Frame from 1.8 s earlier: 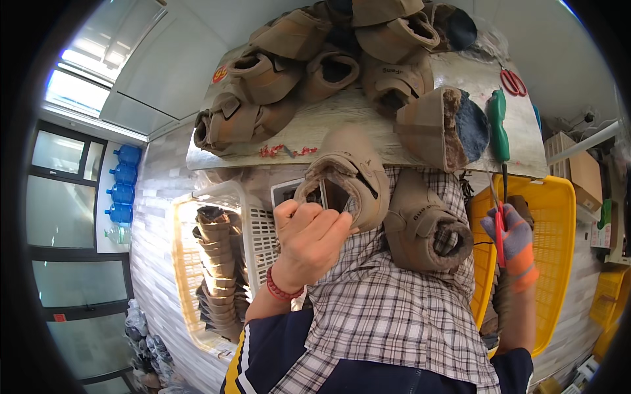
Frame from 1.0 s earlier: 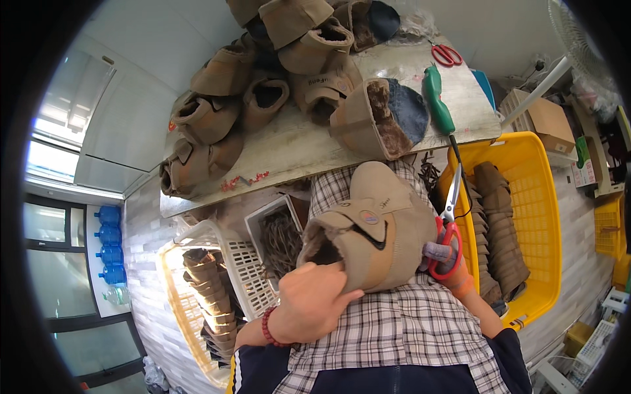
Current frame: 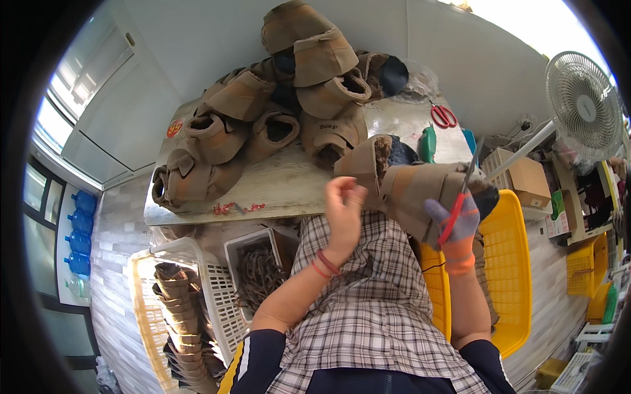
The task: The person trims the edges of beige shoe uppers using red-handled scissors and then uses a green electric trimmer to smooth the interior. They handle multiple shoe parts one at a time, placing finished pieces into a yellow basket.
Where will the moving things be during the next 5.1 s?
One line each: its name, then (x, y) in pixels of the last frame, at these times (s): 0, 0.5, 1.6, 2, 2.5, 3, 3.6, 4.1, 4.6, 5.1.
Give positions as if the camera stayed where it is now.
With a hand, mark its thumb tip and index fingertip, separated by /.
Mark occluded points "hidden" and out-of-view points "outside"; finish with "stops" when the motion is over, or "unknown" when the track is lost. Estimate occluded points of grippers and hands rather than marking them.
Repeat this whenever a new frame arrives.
red-handled scissors: (460, 199) (411, 138) (437, 197) (357, 194) (360, 218) (360, 221) (368, 226) (453, 240) (478, 269) (471, 261)
beige shoe upper: (419, 199) (386, 164) (369, 162) stops
beige shoe upper: (456, 197) (420, 153) (405, 155) stops
beige shoe upper: (367, 163) (355, 169) (344, 166) stops
beige shoe upper: (217, 136) (217, 136) (215, 136) (220, 170) (290, 234) (296, 236) (297, 236) (383, 237) (425, 270) (418, 265)
left hand: (363, 188)/(353, 179) (341, 163)/(351, 156) (192, 149)/(192, 137) (189, 183)/(197, 166) (258, 234)/(268, 222) (265, 233)/(277, 222) (266, 235)/(276, 223) (332, 273)/(332, 257) (381, 271)/(370, 246) (380, 273)/(382, 253)
right hand: (429, 203)/(443, 182) (390, 157)/(392, 144) (431, 189)/(426, 184) (352, 209)/(355, 216) (351, 231)/(389, 246) (343, 233)/(390, 244) (353, 245)/(401, 242) (430, 276)/(416, 237) (453, 288)/(450, 254) (453, 272)/(447, 242)

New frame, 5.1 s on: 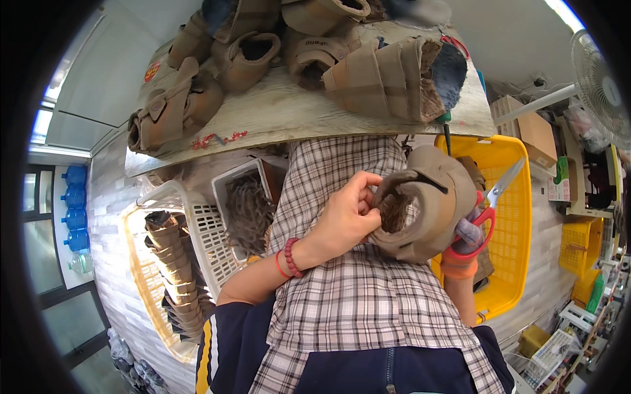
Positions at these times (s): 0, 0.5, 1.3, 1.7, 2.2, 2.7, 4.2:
red-handled scissors: (485, 209) (422, 249) (417, 205) (416, 206) (489, 206) (472, 65) (432, 162)
beige shoe upper: (414, 81) (414, 81) (414, 81) (414, 81) (414, 81) (397, 78) hidden
beige shoe upper: (338, 81) (338, 81) (338, 81) (338, 81) (338, 81) (332, 80) (307, 85)
beige shoe upper: (424, 205) (415, 188) (425, 197) (424, 199) (445, 175) (439, 81) (432, 83)
beige shoe upper: (247, 59) (247, 59) (247, 59) (247, 59) (247, 59) (247, 59) (233, 105)
left hand: (380, 211)/(383, 187) (369, 202)/(367, 174) (376, 207)/(378, 179) (374, 209)/(380, 179) (401, 175)/(405, 149) (333, 81)/(340, 74) (210, 163)/(202, 150)
right hand: (464, 219)/(459, 182) (420, 231)/(419, 215) (414, 230)/(416, 199) (428, 231)/(429, 205) (453, 223)/(458, 197) (452, 81)/(450, 64) (423, 151)/(421, 146)

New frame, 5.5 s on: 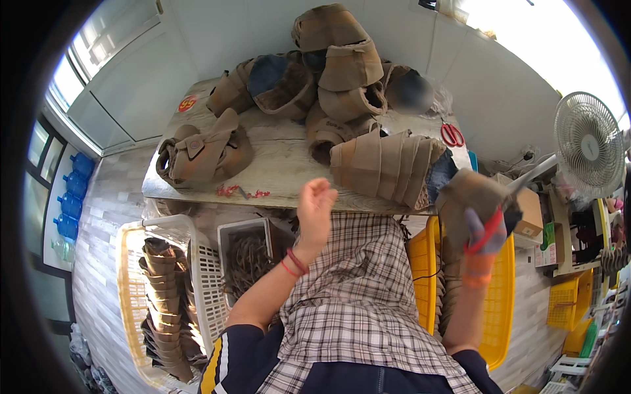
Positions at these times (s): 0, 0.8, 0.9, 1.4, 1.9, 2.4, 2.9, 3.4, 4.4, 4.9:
red-handled scissors: (498, 215) (431, 176) (439, 183) (445, 214) (407, 248) (473, 229) (450, 147) (447, 176) (420, 248) (361, 241)
beige shoe upper: (343, 164) (343, 164) (343, 164) (343, 164) (343, 164) (343, 164) (320, 158) (311, 158) stops
beige shoe upper: (473, 207) (423, 179) (426, 176) (429, 177) (429, 177) (429, 177) hidden hidden hidden hidden
beige shoe upper: (202, 153) (202, 153) (202, 153) (210, 149) (274, 182) (426, 235) (444, 167) (446, 179) stops
beige shoe upper: (237, 154) (237, 154) (237, 154) (237, 154) (237, 154) (237, 154) (237, 154) (229, 142) (302, 213) (327, 235)
left hand: (335, 193)/(331, 184) (293, 157)/(293, 153) (222, 168)/(213, 157) (195, 177)/(195, 168) (244, 212)/(238, 197) (365, 212)/(359, 201) (323, 146)/(334, 144) (243, 159)/(234, 153) (223, 231)/(236, 222) (262, 228)/(276, 222)
right hand: (469, 215)/(481, 198) (420, 179)/(419, 174) (431, 186)/(426, 182) (440, 214)/(431, 210) (395, 254)/(392, 244) (443, 239)/(451, 216) (433, 160)/(433, 146) (438, 178)/(435, 175) (398, 259)/(404, 238) (366, 250)/(377, 242)

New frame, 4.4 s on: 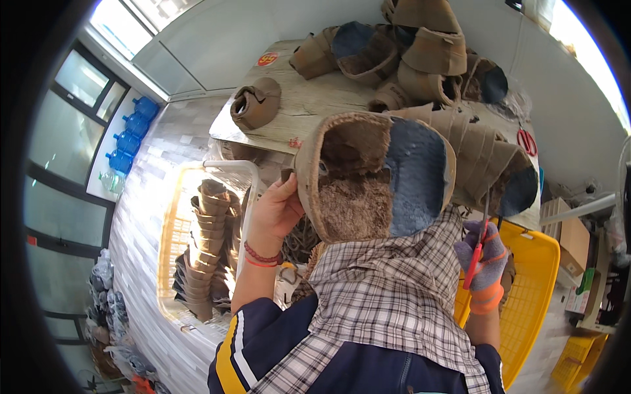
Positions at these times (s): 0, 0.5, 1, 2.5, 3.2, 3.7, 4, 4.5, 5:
red-handled scissors: (480, 241) (423, 220) (418, 221) (440, 227) (540, 213) (514, 156) (507, 179) (512, 192) (493, 216)
beige shoe upper: (396, 115) (396, 115) (396, 115) (396, 115) (393, 131) (379, 131) (372, 132) stops
beige shoe upper: (373, 177) (397, 206) (396, 212) (399, 217) (537, 217) (515, 159) (511, 166) (513, 167) (511, 173)
beige shoe upper: (366, 52) (366, 52) (366, 52) (366, 52) (366, 52) (366, 52) (366, 52) (349, 40) (341, 110)
left hand: (288, 178)/(305, 172) (328, 185)/(343, 182) (335, 189)/(352, 187) (342, 190)/(358, 190) (370, 140)/(372, 138) (385, 128)/(393, 125) (353, 123)/(355, 125) (335, 68)/(335, 71) (280, 107)/(283, 93)
right hand: (457, 247)/(467, 226) (426, 231)/(439, 225) (429, 238)/(437, 216) (440, 242)/(453, 224) (516, 199)/(527, 194) (495, 164)/(498, 147) (494, 172)/(494, 167) (508, 185)/(501, 179) (485, 215)/(484, 202)

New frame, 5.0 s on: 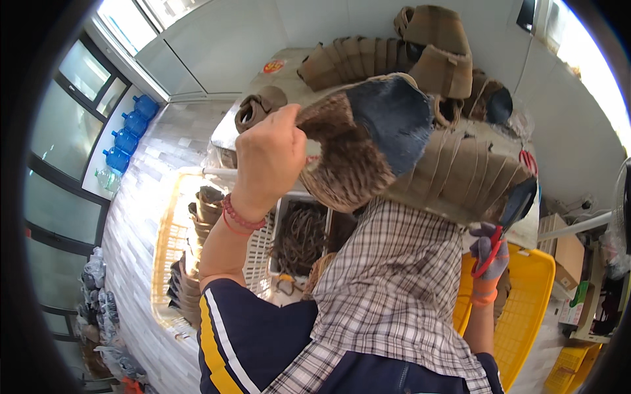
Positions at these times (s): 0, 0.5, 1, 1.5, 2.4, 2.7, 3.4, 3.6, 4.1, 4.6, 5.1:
red-handled scissors: (495, 238) (483, 283) (512, 286) (562, 297) (519, 201) (518, 216) (471, 227) (473, 233) (440, 233) (434, 226) (487, 267)
beige shoe upper: (363, 141) (423, 257) (477, 277) (543, 259) (511, 185) (512, 191) stops
beige shoe upper: (258, 106) (258, 106) (258, 106) (258, 106) (258, 106) (258, 106) (316, 115) (371, 168) (408, 213) (409, 217) (455, 242)
left hand: (292, 127)/(295, 112) (396, 221)/(393, 216) (422, 193)/(429, 195) (347, 158)/(353, 158) (371, 134)/(380, 140) (253, 131)/(245, 122) (264, 144)/(258, 133) (264, 159)/(273, 147) (333, 199)/(352, 195) (346, 201)/(360, 197) (400, 228)/(410, 218)
right hand: (487, 238)/(487, 224) (457, 276)/(470, 268) (482, 292)/(495, 271) (547, 294)/(561, 275) (507, 193)/(514, 182) (519, 207)/(514, 199) (456, 242)/(467, 227) (464, 246)/(481, 232) (446, 248)/(457, 232) (438, 240)/(448, 226) (455, 287)/(474, 257)

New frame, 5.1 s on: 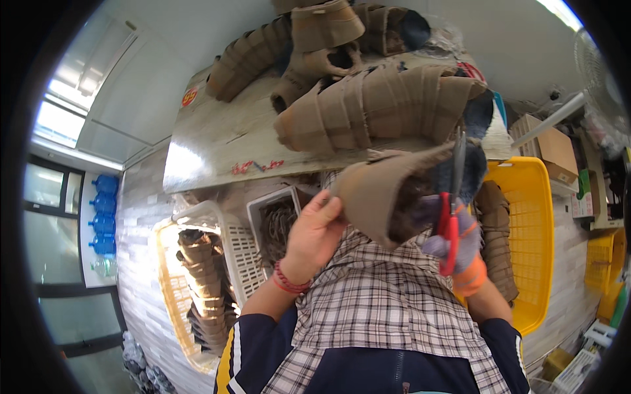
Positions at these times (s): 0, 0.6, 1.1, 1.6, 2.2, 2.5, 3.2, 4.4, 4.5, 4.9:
red-handled scissors: (452, 207) (499, 115) (514, 116) (511, 107) (487, 86) (479, 101) (502, 151) (390, 193) (389, 191) (398, 191)
beige shoe upper: (404, 192) (490, 122) (492, 116) (490, 109) (476, 92) (476, 98) (483, 103) stops
beige shoe upper: outside outside outside outside outside outside outside (357, 184) (358, 184) (362, 189)
left hand: (338, 201)/(347, 186) (286, 139)/(287, 133) (286, 137)/(293, 129) (280, 134)/(289, 125) (287, 134)/(295, 128) (266, 126)/(271, 127) outside (284, 192)/(299, 181) (286, 191)/(302, 180) (291, 191)/(306, 182)
right hand: (419, 243)/(433, 201) (476, 120)/(483, 107) (495, 124)/(494, 111) (501, 114)/(492, 92) (470, 90)/(463, 81) (469, 100)/(465, 100) (500, 145)/(488, 142) (410, 202)/(414, 180) (409, 201)/(409, 179) (418, 201)/(418, 179)

